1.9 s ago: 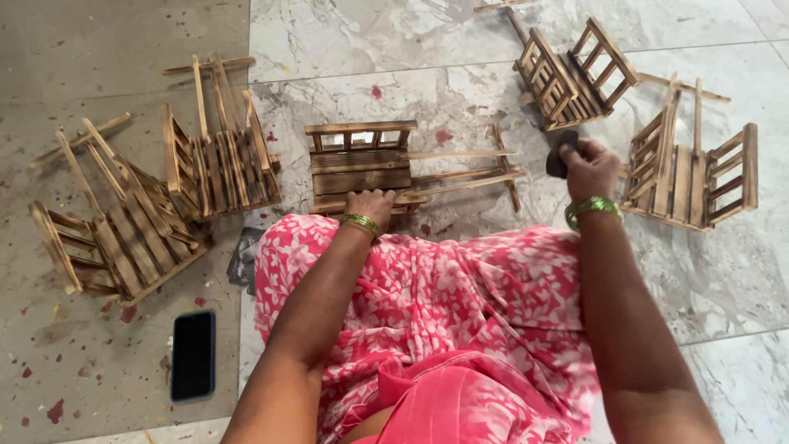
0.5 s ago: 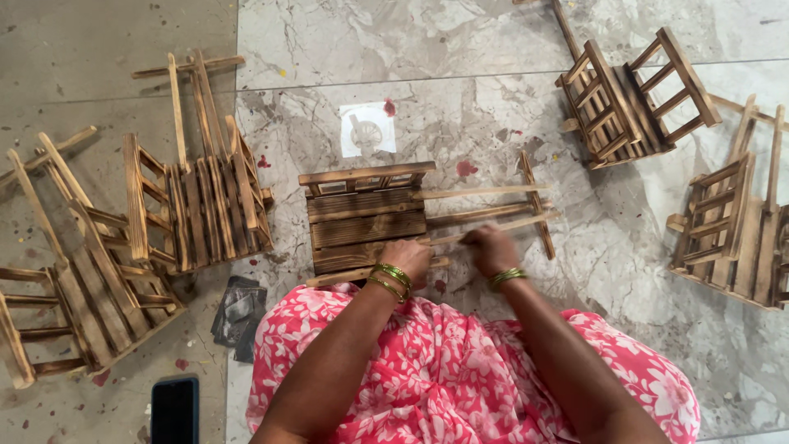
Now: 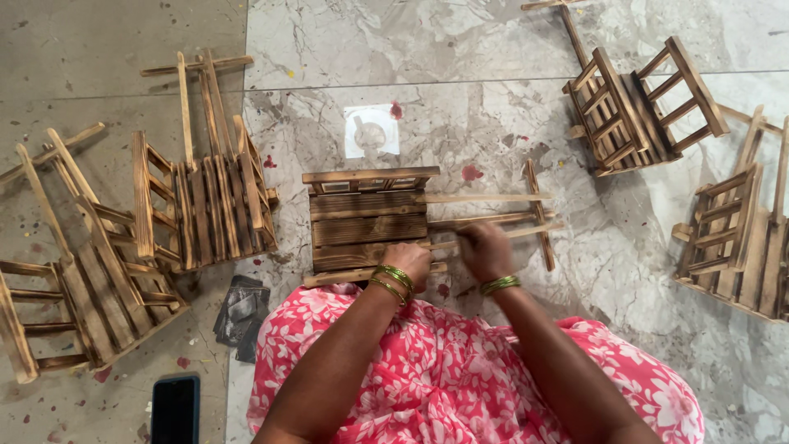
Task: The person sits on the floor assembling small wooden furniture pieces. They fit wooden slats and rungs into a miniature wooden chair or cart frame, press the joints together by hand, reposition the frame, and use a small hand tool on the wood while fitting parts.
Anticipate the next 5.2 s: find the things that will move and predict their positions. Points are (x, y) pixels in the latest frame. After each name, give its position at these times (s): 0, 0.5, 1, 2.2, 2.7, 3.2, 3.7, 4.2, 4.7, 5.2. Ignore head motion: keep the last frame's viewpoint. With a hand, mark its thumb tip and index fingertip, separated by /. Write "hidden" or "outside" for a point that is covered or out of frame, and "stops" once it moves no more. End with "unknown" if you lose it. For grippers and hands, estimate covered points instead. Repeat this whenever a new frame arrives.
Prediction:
miniature wooden cart: (399, 226) (404, 228) (405, 228) (436, 239) (443, 240) stops
left hand: (413, 279)/(417, 272) (420, 279)/(430, 271) (421, 279)/(428, 272) (450, 293)/(451, 286) (456, 293)/(459, 285) (464, 291)/(463, 281) stops
right hand: (457, 237)/(461, 237) (527, 233)/(531, 228) (534, 231)/(536, 222) (498, 233)/(499, 232) (488, 233)/(492, 235) (499, 232)/(502, 233) (510, 235)/(508, 237) (503, 235)/(501, 237) (500, 234)/(499, 236) (512, 235)/(507, 237)

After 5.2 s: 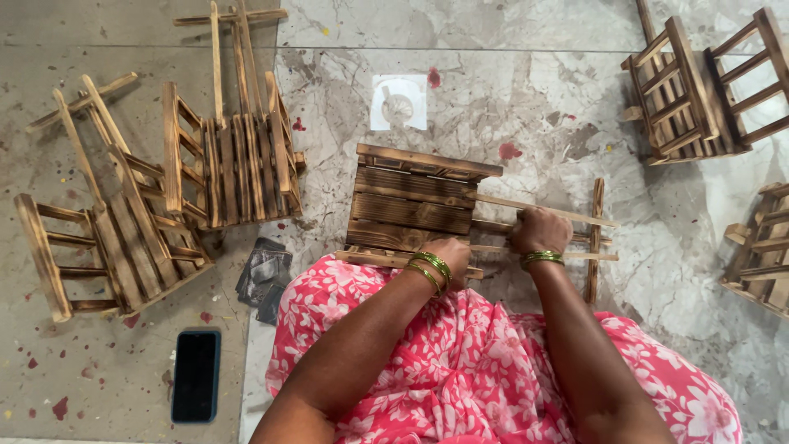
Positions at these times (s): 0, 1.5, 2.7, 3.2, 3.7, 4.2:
miniature wooden cart: (444, 216) (445, 217) (455, 219) (441, 186) (434, 191) (435, 194)
left hand: (456, 280)/(454, 269) (452, 278)/(453, 270) (465, 275)/(467, 267) (449, 215)/(455, 212) (453, 242)/(453, 229) (448, 240)/(446, 236)
right hand: (521, 219)/(515, 219) (513, 222)/(518, 221) (536, 223)/(544, 228) (602, 226)/(603, 220) (579, 220)/(570, 218) (572, 234)/(564, 233)

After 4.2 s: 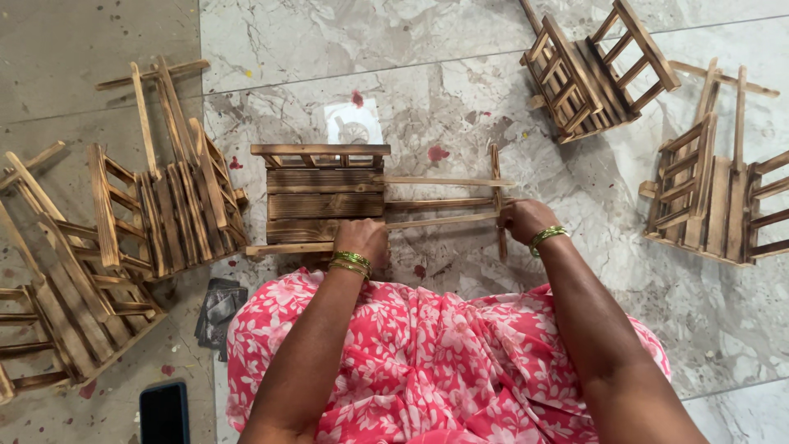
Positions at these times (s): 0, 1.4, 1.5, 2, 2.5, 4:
miniature wooden cart: (355, 205) (360, 193) (360, 194) (374, 177) (364, 159) (371, 164)
dark folded sandpaper piece: hidden (517, 240) (517, 243) (545, 247) hidden (513, 227)
left hand: (378, 250)/(376, 246) (384, 230)/(386, 228) (385, 230)/(386, 228) (388, 219)/(397, 212) (357, 186)/(357, 186) (470, 290)/(454, 269)
right hand: (501, 219)/(493, 220) (502, 239)/(500, 237) (502, 241)/(503, 241) (532, 250)/(531, 229) (471, 274)/(459, 251) (503, 222)/(506, 208)

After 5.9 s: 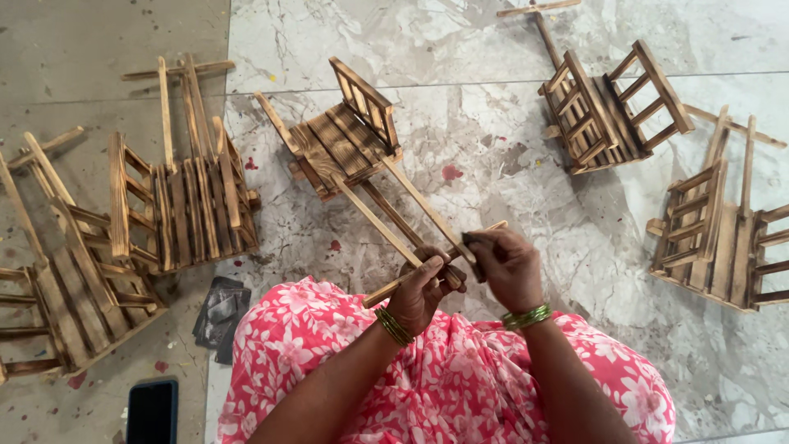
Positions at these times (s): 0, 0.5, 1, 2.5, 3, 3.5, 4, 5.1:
dark folded sandpaper piece: (473, 253) (503, 237) (480, 255) (469, 260) (499, 240) (478, 254) (497, 243) (465, 256)
left hand: (436, 260)/(443, 257) (434, 264)/(439, 261) (432, 261)/(438, 258) (432, 260)/(438, 257) (441, 270)/(442, 265) (448, 273)/(449, 268) (446, 273)/(447, 268) (436, 260)/(441, 257)
right hand: (478, 244)/(474, 238) (498, 230)/(496, 225) (487, 240)/(480, 240) (477, 248)/(474, 243) (498, 233)/(492, 230) (484, 243)/(479, 239) (497, 235)/(492, 232) (476, 239)/(472, 234)

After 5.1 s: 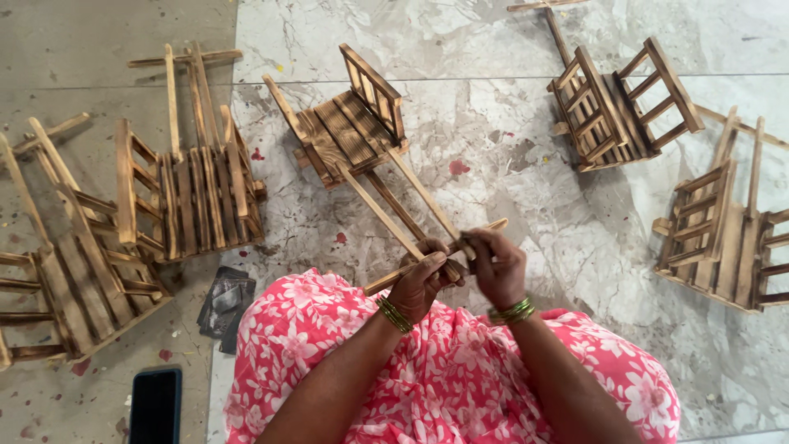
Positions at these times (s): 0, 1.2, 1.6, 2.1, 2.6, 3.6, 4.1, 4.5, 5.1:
dark folded sandpaper piece: (469, 250) (508, 250) hidden hidden hidden hidden hidden hidden hidden
left hand: (439, 254)/(444, 251) (400, 243)/(442, 226) (427, 239)/(448, 237) (438, 239)/(458, 236) (443, 240)/(462, 233) (441, 244)/(460, 238) stops
right hand: (481, 233)/(476, 228) (519, 242)/(524, 238) (474, 244)/(478, 241) (464, 240)/(469, 238) (470, 244)/(471, 243) (472, 243)/(469, 242) (474, 239)/(474, 238) (461, 245)/(463, 241) (466, 248)/(467, 243)

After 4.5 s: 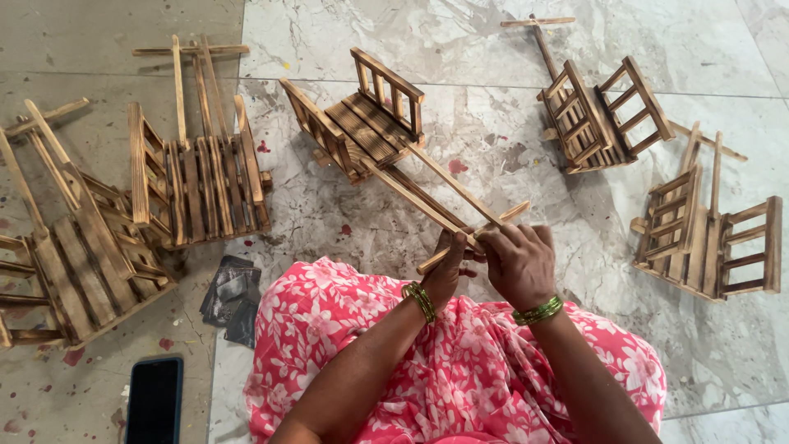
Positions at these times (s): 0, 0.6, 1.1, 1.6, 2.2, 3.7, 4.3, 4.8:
dark folded sandpaper piece: hidden hidden hidden (505, 232) (513, 247) (476, 246) (482, 237) (470, 246)
left hand: (459, 235)/(473, 231) (458, 234)/(471, 233) (460, 233)/(473, 234) (460, 233)/(472, 231) (428, 236)/(448, 237) (471, 250)/(463, 245) stops
right hand: (483, 238)/(485, 235) (487, 241)/(487, 237) (494, 238)/(493, 234) (507, 230)/(505, 231) (522, 243)/(518, 237) (483, 246)/(485, 243) (486, 237)/(487, 237) (480, 245)/(481, 242)

